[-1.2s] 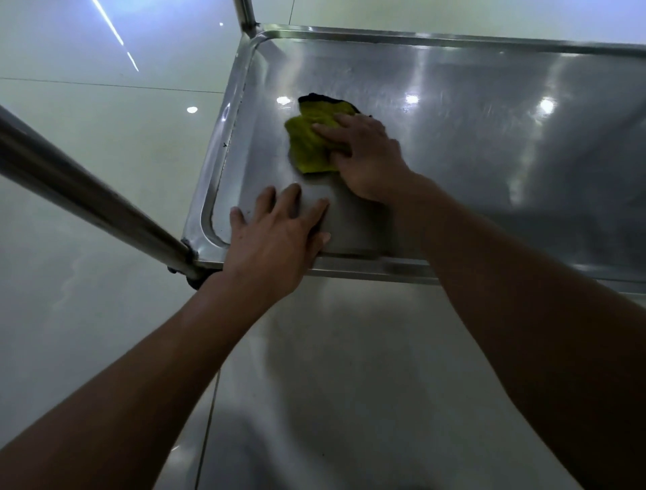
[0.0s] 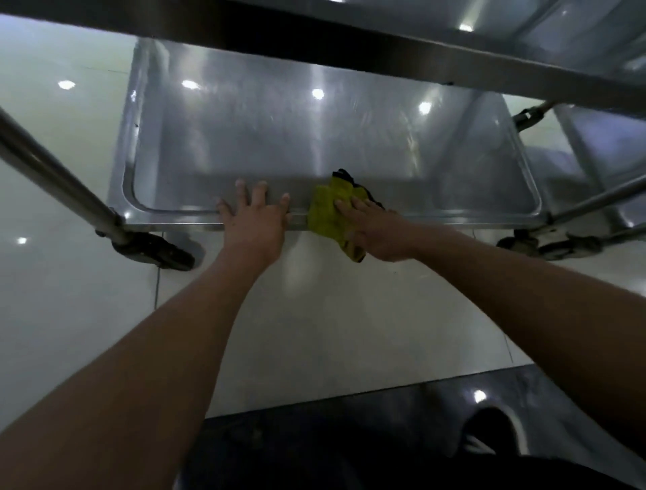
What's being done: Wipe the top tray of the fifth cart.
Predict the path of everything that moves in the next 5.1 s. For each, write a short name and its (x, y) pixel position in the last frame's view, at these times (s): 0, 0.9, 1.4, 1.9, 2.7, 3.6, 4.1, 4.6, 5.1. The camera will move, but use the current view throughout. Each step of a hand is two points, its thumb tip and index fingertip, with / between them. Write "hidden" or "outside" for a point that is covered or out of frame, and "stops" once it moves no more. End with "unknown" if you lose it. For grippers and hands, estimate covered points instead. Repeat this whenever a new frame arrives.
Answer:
yellow-green cloth with black trim: (340, 212) (468, 182) (520, 181) (389, 157) (496, 154) (357, 130) (401, 127) (507, 137) (523, 196)
left hand: (284, 213)/(284, 194) (425, 204)/(418, 197) (429, 204)/(424, 190) (380, 201)/(363, 180) (418, 182)/(413, 166) (382, 185)/(363, 165) (381, 184)/(361, 173) (430, 191)/(406, 188) (439, 203)/(404, 191)
right hand: (345, 233)/(343, 195) (481, 204)/(470, 178) (524, 196)/(518, 177) (392, 172)/(381, 152) (496, 165)/(497, 153) (356, 140)/(346, 127) (408, 138)/(400, 122) (510, 150)/(509, 135) (530, 206)/(521, 192)

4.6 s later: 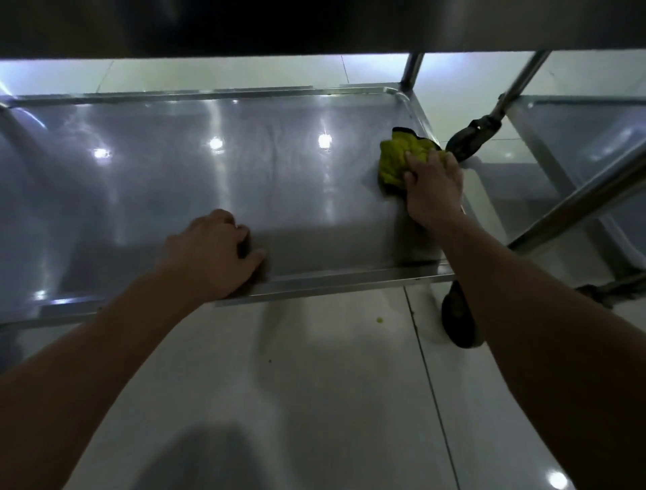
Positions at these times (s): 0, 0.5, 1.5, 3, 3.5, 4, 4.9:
yellow-green cloth with black trim: (406, 159) (419, 240) (307, 274) hidden hidden hidden hidden
left hand: (262, 249)/(242, 247) (273, 266)/(241, 251) (151, 334)/(169, 284) unknown
right hand: (410, 175)/(411, 156) (428, 255)/(418, 234) (300, 314)/(316, 277) unknown

